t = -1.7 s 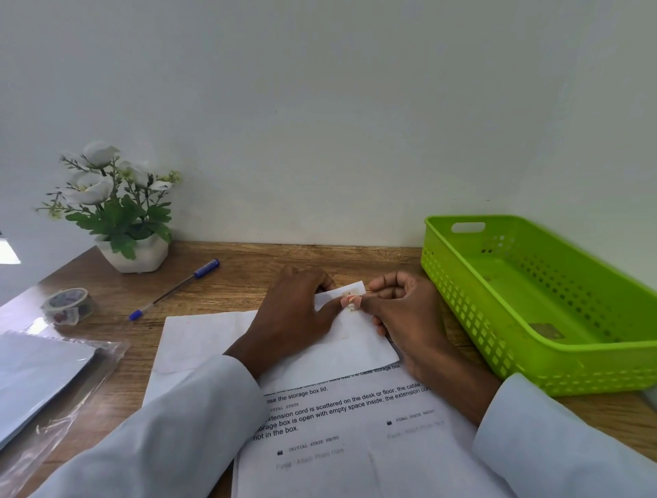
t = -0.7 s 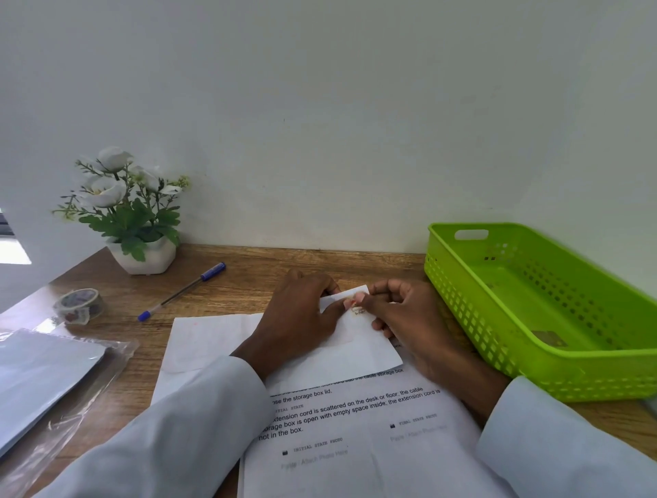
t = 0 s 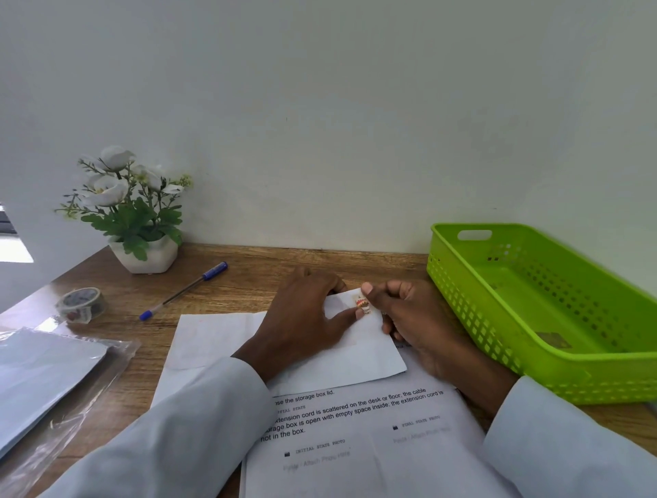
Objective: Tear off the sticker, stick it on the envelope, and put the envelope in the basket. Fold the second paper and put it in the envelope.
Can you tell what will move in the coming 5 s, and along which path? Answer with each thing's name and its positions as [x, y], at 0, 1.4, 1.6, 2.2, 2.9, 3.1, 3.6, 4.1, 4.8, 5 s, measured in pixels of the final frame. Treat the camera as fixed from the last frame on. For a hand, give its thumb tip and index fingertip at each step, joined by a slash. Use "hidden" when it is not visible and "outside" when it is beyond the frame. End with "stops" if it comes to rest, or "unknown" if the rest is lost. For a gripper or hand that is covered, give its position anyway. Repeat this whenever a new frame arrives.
white envelope: [287, 351] [387, 202] [506, 186] [519, 280] [516, 291] stops
small orange patterned sticker: [361, 305] [347, 65] [429, 69] [462, 217] [461, 243] [461, 251] [461, 251] [461, 251] hidden hidden
printed sheet titled Organize Extension Cord: [365, 456] [365, 456] [365, 456] [365, 456] [365, 456] [365, 456] [365, 456] [345, 416] [321, 384] [319, 382]
left hand: [364, 305]/[346, 295] [335, 122]/[336, 131] [428, 133]/[422, 141] [463, 244]/[448, 237] [478, 244]/[463, 252] [471, 232]/[454, 244] [322, 352]/[311, 309] [301, 346]/[286, 302] [275, 313]/[259, 274] [282, 313]/[265, 256]
right hand: [364, 283]/[365, 302] [427, 155]/[423, 159] [543, 128]/[546, 125] [560, 254]/[562, 250] [552, 259]/[545, 254] [523, 246]/[524, 243] [381, 310]/[384, 299] [329, 341]/[330, 336] [311, 315]/[315, 311] [316, 309]/[320, 302]

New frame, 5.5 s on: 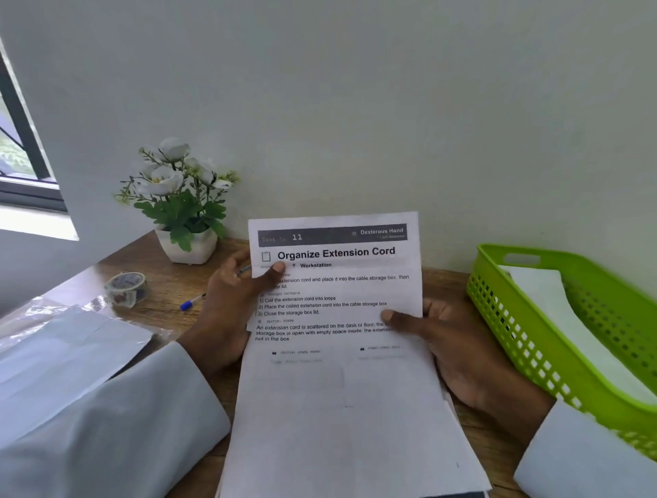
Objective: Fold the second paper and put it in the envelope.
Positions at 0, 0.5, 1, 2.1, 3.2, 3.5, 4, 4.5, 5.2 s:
printed sheet titled Organize Extension Cord: [339, 354] [353, 317] [353, 327] [347, 295] [347, 356] [350, 350] [343, 327] [334, 327] [352, 337]
left hand: [286, 268]/[269, 249] [300, 291]/[310, 272] [269, 252]/[288, 255] [307, 276]/[305, 272] [301, 313]/[302, 298] [303, 316]/[304, 307] [294, 299]/[298, 298] [297, 292]/[301, 298] [85, 349]/[69, 326]
right hand: [384, 319]/[380, 308] [397, 305]/[391, 287] [408, 297]/[404, 290] [395, 291]/[407, 286] [393, 341]/[396, 323] [395, 330]/[395, 315] [390, 317]/[390, 304] [383, 310]/[377, 302] [103, 328]/[101, 315]

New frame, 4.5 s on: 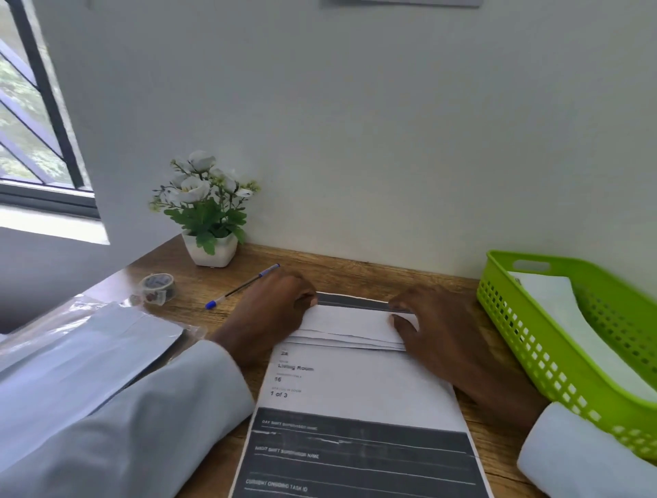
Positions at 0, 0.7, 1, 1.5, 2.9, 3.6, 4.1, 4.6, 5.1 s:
printed sheet titled Organize Extension Cord: [347, 327] [364, 335] [364, 335] [364, 335] [364, 335] [364, 335] [364, 335] [364, 335] [349, 335]
white envelope: [82, 370] [82, 370] outside outside outside [313, 292] [323, 300] [296, 275] [276, 287]
left hand: [312, 293]/[315, 299] [126, 339]/[110, 320] [131, 367]/[98, 317] [95, 336]/[55, 312] [141, 335]/[78, 227] [365, 338]/[365, 234] [361, 367]/[355, 250] [330, 317]/[318, 234] [308, 330]/[305, 253]
right hand: [394, 312]/[388, 305] [140, 322]/[138, 310] [125, 343]/[122, 314] [127, 341]/[126, 297] [142, 272]/[150, 257] [400, 284]/[386, 272] [406, 285]/[379, 275] [418, 258]/[396, 258] [360, 335]/[362, 296]

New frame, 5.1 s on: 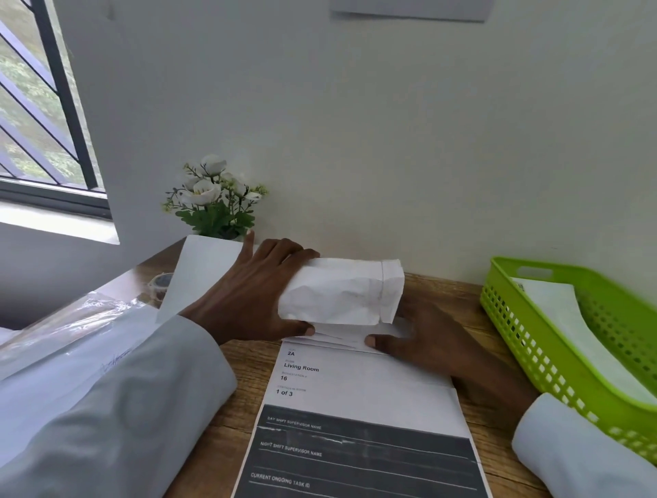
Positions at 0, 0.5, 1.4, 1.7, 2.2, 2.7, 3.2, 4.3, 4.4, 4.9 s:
printed sheet titled Organize Extension Cord: [354, 337] [365, 341] [386, 329] [413, 288] [408, 291] [407, 328] [421, 332] hidden hidden hidden
white envelope: [285, 287] [272, 284] [262, 275] [252, 260] [246, 258] [255, 259] [289, 276] [312, 286] [313, 288] [322, 265]
left hand: [315, 330]/[313, 255] [305, 327]/[302, 253] [290, 319]/[291, 244] [279, 301]/[271, 228] [272, 296]/[265, 225] [265, 308]/[284, 232] [304, 320]/[323, 249] [339, 324]/[340, 248] [341, 324]/[341, 248] [374, 286]/[330, 206]
right hand: [365, 337]/[367, 299] [381, 352]/[387, 323] [396, 326]/[398, 317] [419, 287]/[416, 281] [416, 290]/[408, 282] [419, 318]/[405, 315] [396, 306]/[389, 287] [389, 297]/[379, 286] [388, 291]/[381, 285] [376, 252]/[368, 246]

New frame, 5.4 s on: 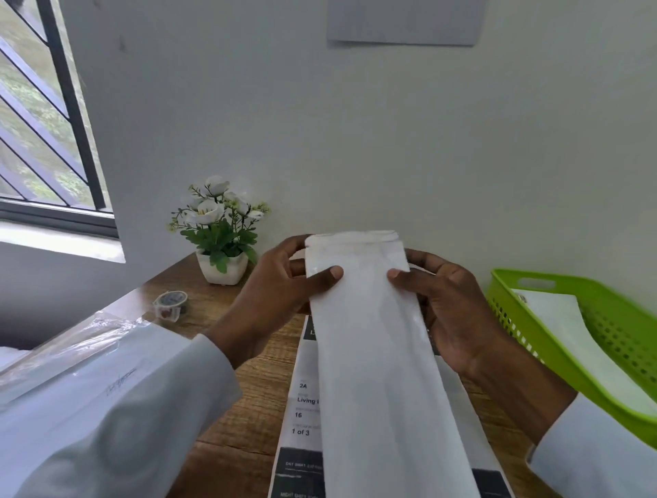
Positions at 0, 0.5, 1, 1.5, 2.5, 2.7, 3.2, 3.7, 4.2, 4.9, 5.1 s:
white envelope: [382, 370] [391, 392] [363, 399] [384, 410] [296, 403] [328, 405] [333, 416] [314, 402] [306, 395] [418, 318] [383, 276]
left hand: [341, 272]/[327, 239] [354, 292]/[357, 266] [350, 288]/[347, 286] [363, 306]/[354, 306] [337, 273]/[346, 276] [340, 295]/[351, 286] [355, 305]/[358, 308] [327, 281]/[329, 288] [313, 259]/[335, 280] [304, 262]/[301, 264] [278, 260]/[276, 262]
right hand: [389, 276]/[387, 253] [386, 283]/[389, 260] [379, 294]/[383, 298] [371, 300]/[383, 303] [364, 289]/[360, 286] [371, 291]/[370, 287] [358, 314]/[360, 305] [376, 306]/[376, 301] [390, 307]/[385, 298] [416, 253]/[401, 273] [490, 234]/[441, 245]

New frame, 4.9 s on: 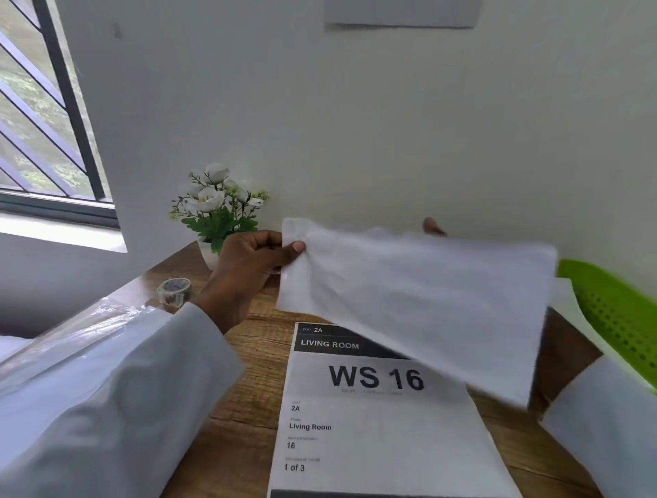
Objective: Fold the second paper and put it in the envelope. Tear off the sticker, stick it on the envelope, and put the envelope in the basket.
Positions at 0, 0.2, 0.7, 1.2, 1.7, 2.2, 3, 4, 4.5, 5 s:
white envelope: [416, 298] [381, 257] [343, 341] [348, 353] [324, 344] [324, 344] [324, 344] [324, 344] [324, 344] [336, 341]
small white sticker with red print: hidden hidden hidden hidden hidden hidden [170, 297] [207, 264] [376, 291] [419, 317]
left hand: [304, 247]/[302, 249] [279, 245]/[277, 248] [253, 313]/[258, 309] [265, 331]/[267, 300] [262, 290]/[269, 284] [160, 284]/[178, 265] [147, 298]/[174, 279] [170, 265]/[185, 243] [302, 301]/[306, 291] [402, 330]/[409, 310]
right hand: [414, 236]/[399, 256] [486, 217]/[439, 227] [422, 348]/[424, 330] [421, 356]/[431, 329] [355, 309]/[365, 305] [211, 285]/[213, 283] [178, 295]/[184, 291] [223, 263]/[214, 255] [399, 301]/[388, 287] [442, 336]/[434, 318]

